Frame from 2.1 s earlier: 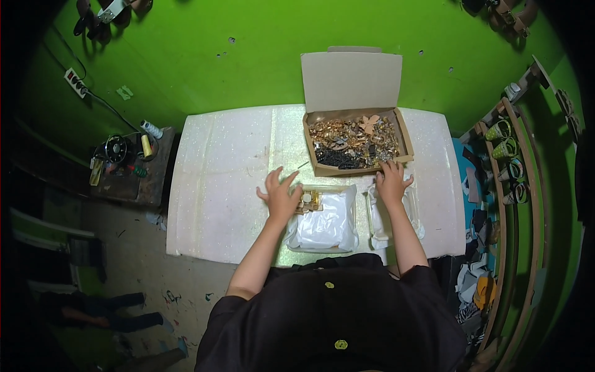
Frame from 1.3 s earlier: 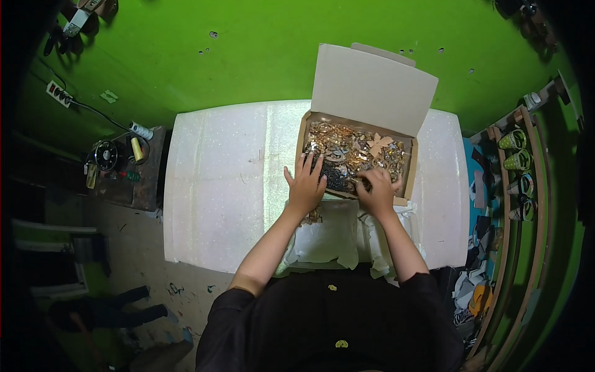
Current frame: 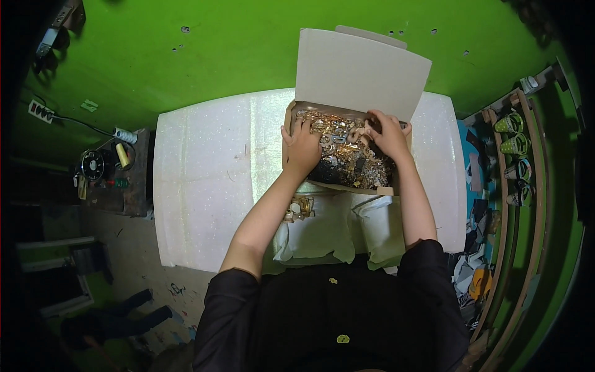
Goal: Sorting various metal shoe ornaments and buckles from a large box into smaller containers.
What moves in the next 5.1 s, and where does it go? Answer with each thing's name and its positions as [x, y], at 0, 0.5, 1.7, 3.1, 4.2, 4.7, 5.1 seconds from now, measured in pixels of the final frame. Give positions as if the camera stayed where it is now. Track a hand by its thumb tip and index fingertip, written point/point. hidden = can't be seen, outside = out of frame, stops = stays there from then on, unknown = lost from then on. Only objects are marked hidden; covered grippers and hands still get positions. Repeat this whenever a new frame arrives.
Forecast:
rounded gold buckle: hidden hidden [368, 162] [322, 210] [322, 204] stops
left hand: [318, 146]/[318, 138] [324, 145]/[322, 141] [302, 161]/[297, 145] [298, 217]/[298, 203] [306, 214]/[308, 200] unknown
right hand: [371, 132]/[371, 119] [372, 160]/[377, 148] [369, 159]/[369, 153] [327, 207]/[323, 202] [326, 216]/[327, 199] stops

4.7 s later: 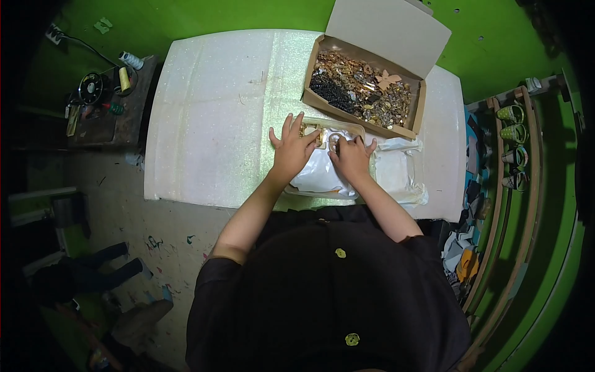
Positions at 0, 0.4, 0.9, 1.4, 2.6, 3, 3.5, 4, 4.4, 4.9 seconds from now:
right hand: [334, 155]/[339, 142] [335, 155]/[338, 142] [335, 154]/[337, 142] [334, 154]/[336, 147] [331, 153]/[334, 146] [335, 155]/[336, 148] [337, 151]/[335, 142] [364, 89]/[365, 80] [365, 84]/[366, 81] [367, 90]/[362, 90]

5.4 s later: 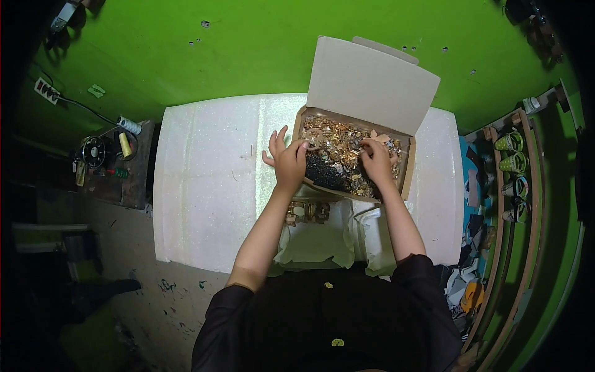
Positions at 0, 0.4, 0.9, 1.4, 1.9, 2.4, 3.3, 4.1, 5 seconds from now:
pale gold openwork buckle: [312, 142] [311, 149] [307, 149] [302, 188] [295, 199] [301, 202] [313, 207] [324, 209] [323, 207]
shiny gold oval buckle: hidden [347, 155] [351, 159] [346, 184] [323, 211] [321, 211] hidden hidden hidden
left hand: [307, 148]/[307, 148] [304, 153]/[305, 151] [300, 156]/[299, 155] [295, 194]/[293, 192] [289, 209]/[287, 207] unknown
right hand: [363, 153]/[361, 142] [344, 159]/[342, 154] [357, 161]/[355, 155] [355, 189]/[351, 181] [332, 216]/[326, 206] [327, 215]/[322, 209] [327, 223]/[325, 213] [334, 216]/[334, 214] [330, 211]/[334, 209]

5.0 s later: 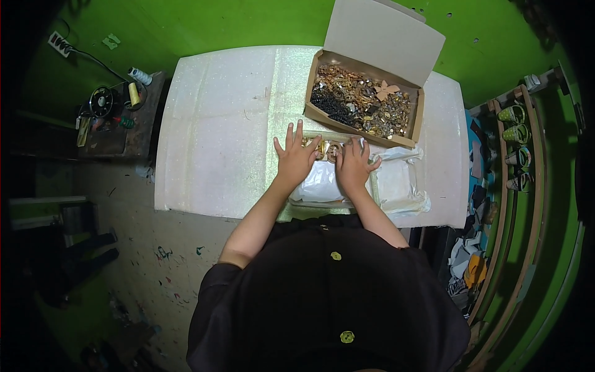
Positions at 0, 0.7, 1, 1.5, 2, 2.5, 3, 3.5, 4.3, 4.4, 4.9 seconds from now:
dark metal ring buckle: hidden hidden hidden hidden hidden hidden hidden [375, 100] [377, 109] [376, 110] [385, 114]
left hand: [317, 154]/[319, 138] [317, 155]/[319, 139] [318, 154]/[320, 139] [318, 147]/[321, 127] [316, 103]/[305, 82] [310, 107]/[310, 84] [310, 108]/[312, 86] [315, 98]/[320, 81] [331, 88]/[330, 82] [333, 87]/[330, 83] [340, 88]/[335, 90]
right hand: [341, 155]/[344, 154] [333, 161]/[336, 151] [335, 163]/[337, 153] [335, 157]/[335, 148] [343, 95]/[342, 81] [320, 95]/[327, 73] [334, 91]/[334, 84] [375, 104]/[373, 94] [383, 112]/[383, 108] stops

